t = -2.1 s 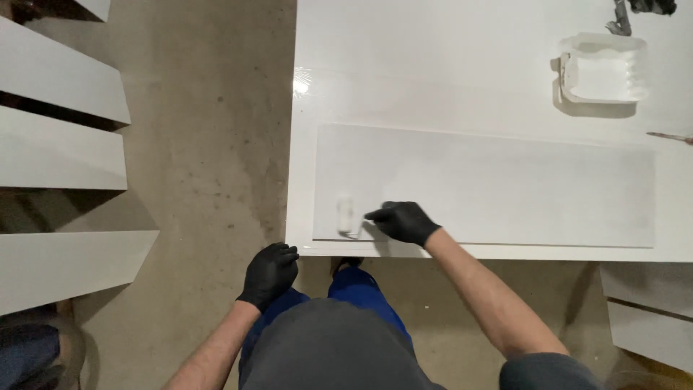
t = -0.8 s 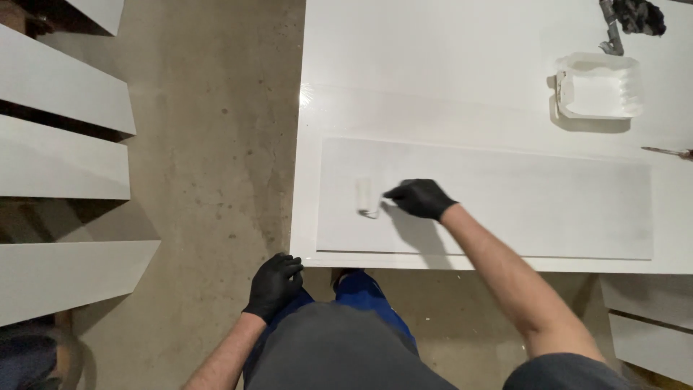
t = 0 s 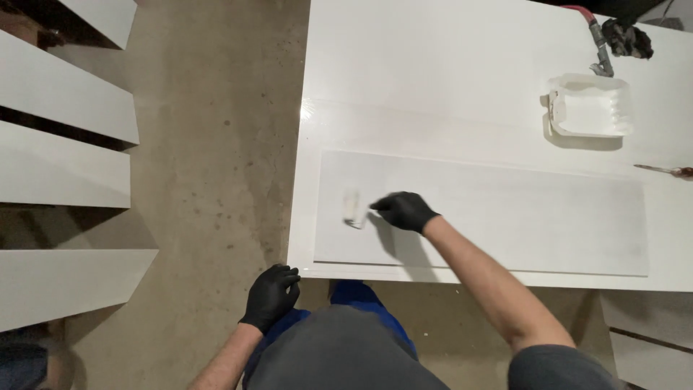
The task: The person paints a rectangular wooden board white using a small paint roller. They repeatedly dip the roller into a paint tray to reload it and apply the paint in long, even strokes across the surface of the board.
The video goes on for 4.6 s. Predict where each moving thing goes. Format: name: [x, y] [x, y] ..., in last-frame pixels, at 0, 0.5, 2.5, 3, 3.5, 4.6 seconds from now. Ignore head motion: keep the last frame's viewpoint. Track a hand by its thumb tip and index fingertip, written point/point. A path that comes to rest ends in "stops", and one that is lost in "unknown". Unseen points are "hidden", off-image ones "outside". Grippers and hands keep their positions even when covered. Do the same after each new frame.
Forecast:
small white paint roller: [356, 211] [387, 209] [561, 178] [692, 181] [671, 266] [584, 97]
right hand: [381, 211]/[371, 207] [413, 204]/[403, 200] [584, 175]/[573, 172] outside [681, 283]/[673, 272] [593, 103]/[588, 103]

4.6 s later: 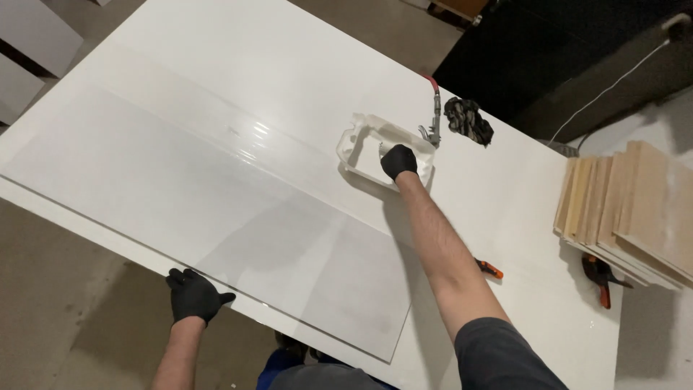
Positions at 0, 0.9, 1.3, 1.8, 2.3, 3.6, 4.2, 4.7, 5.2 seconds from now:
small white paint roller: [386, 151] [401, 143] [398, 285] [392, 314] [384, 338] [395, 250] [372, 281] [368, 274] [373, 277]
right hand: [390, 157]/[392, 160] [409, 163]/[408, 156] [404, 314]/[404, 298] [382, 340]/[388, 322] [365, 366]/[379, 344] [375, 280]/[387, 265] [352, 310]/[364, 292] [342, 305]/[358, 289] [361, 313]/[368, 293]

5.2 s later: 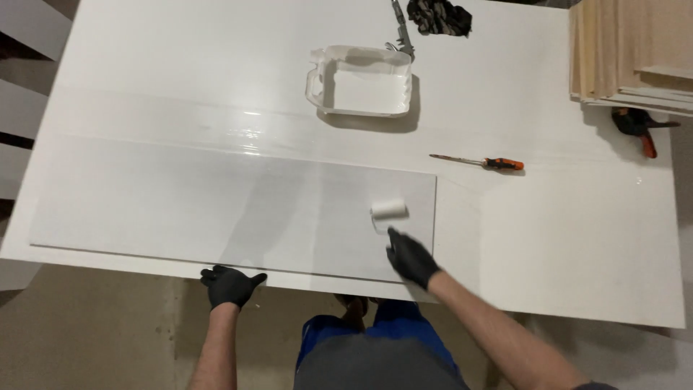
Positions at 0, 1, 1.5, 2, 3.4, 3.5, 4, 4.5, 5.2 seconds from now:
small white paint roller: [388, 216] [421, 206] [431, 194] [456, 281] [371, 259] [429, 259] [375, 245] [334, 228] [369, 210]
left hand: [270, 273]/[216, 267] [264, 276]/[210, 267] [268, 275]/[212, 268] [268, 279]/[216, 278] [323, 356]/[292, 362] [324, 366]/[294, 374] [345, 341]/[325, 339] [355, 334]/[337, 331] [349, 332]/[333, 332]
right hand: [387, 252]/[389, 232] [411, 239]/[417, 220] [412, 231]/[420, 213] [487, 296]/[473, 282] [402, 262]/[388, 256] [454, 263]/[441, 257] [401, 250]/[392, 243] [364, 230]/[354, 226] [396, 212]/[388, 206]

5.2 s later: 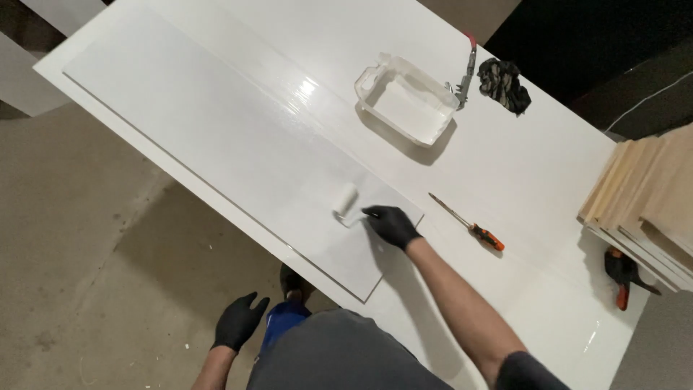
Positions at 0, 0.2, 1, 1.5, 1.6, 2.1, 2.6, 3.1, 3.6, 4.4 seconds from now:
small white paint roller: [348, 206] [399, 239] [367, 193] [424, 227] [432, 232] [365, 276] [256, 210] [383, 256] [271, 185] [282, 155]
left hand: [268, 300]/[256, 294] [260, 310]/[248, 307] [264, 310]/[251, 308] [267, 315]/[252, 311] [270, 314]/[255, 309] [265, 322]/[250, 317] [253, 322]/[241, 317] [267, 316]/[255, 310] [278, 304]/[272, 291] [306, 282]/[303, 274]
right hand: [368, 220]/[365, 213] [415, 252]/[410, 243] [386, 202]/[381, 197] [444, 235]/[436, 230] [454, 251]/[447, 243] [387, 294]/[378, 283] [277, 218]/[270, 212] [403, 275]/[396, 264] [295, 198]/[287, 189] [305, 171]/[297, 165]

